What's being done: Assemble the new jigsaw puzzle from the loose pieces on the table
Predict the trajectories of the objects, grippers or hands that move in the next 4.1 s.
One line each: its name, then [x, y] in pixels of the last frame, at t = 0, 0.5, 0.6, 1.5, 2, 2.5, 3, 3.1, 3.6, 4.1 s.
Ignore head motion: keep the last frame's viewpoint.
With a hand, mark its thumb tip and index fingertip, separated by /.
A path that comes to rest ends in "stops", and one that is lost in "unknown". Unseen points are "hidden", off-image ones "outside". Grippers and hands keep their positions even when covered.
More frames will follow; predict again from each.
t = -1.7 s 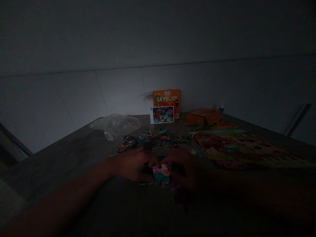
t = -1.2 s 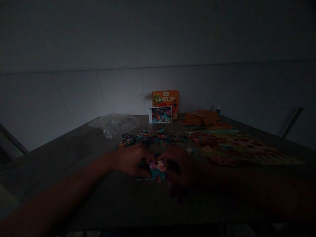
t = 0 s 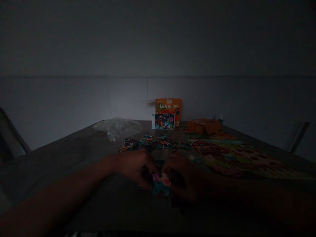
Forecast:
teal, pink and peach puzzle piece: [161, 185] [160, 197] stops
left hand: [150, 192]/[156, 184] [148, 197]/[161, 180] [149, 194]/[161, 179] [153, 197]/[161, 181] [151, 200]/[161, 181] [152, 201]/[164, 182] [153, 206]/[163, 197] [153, 206]/[163, 197] [153, 207]/[167, 192] [154, 210]/[168, 190]
right hand: [171, 185]/[165, 176] [172, 203]/[166, 190] [172, 204]/[166, 191] [169, 199]/[163, 187] [170, 183]/[166, 182] [173, 189]/[170, 199] [173, 194]/[172, 202] [174, 194]/[171, 202] [175, 195]/[168, 202] [175, 193]/[170, 200]

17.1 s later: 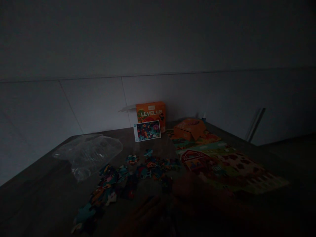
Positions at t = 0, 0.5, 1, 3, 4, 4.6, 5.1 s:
pale green puzzle piece: [183, 183] [183, 183] [183, 183] [183, 183] [183, 183] [183, 185] [176, 177]
left hand: [156, 231]/[169, 207] [146, 204]/[153, 200] outside [100, 179]/[95, 181] [110, 179]/[115, 176] outside/[146, 217] [125, 235]/[143, 215]
right hand: [173, 196]/[180, 200] [171, 222]/[175, 213] outside/[168, 222] [171, 220]/[163, 205] [172, 211]/[176, 214] [191, 196]/[183, 177] [182, 184]/[180, 171]

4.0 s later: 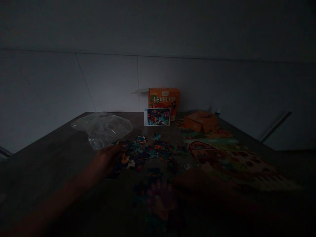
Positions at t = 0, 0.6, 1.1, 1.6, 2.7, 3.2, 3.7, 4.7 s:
pale green puzzle piece: [187, 167] [188, 170] [182, 163] [182, 161] [184, 157] stops
left hand: [122, 153]/[126, 152] [131, 216]/[153, 188] [133, 198]/[150, 187] [131, 200]/[151, 197] [131, 168]/[131, 162] [130, 168]/[132, 157] [125, 152]/[124, 159] [122, 160]/[122, 155]
right hand: [177, 189]/[179, 192] [195, 181]/[189, 164] [187, 170]/[186, 158] [178, 169]/[175, 160] [179, 162]/[177, 157] unknown

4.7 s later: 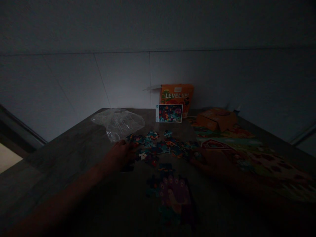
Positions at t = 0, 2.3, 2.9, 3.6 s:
left hand: [135, 153]/[135, 148] [133, 152]/[127, 150] [131, 143]/[129, 144] [132, 143]/[129, 144]

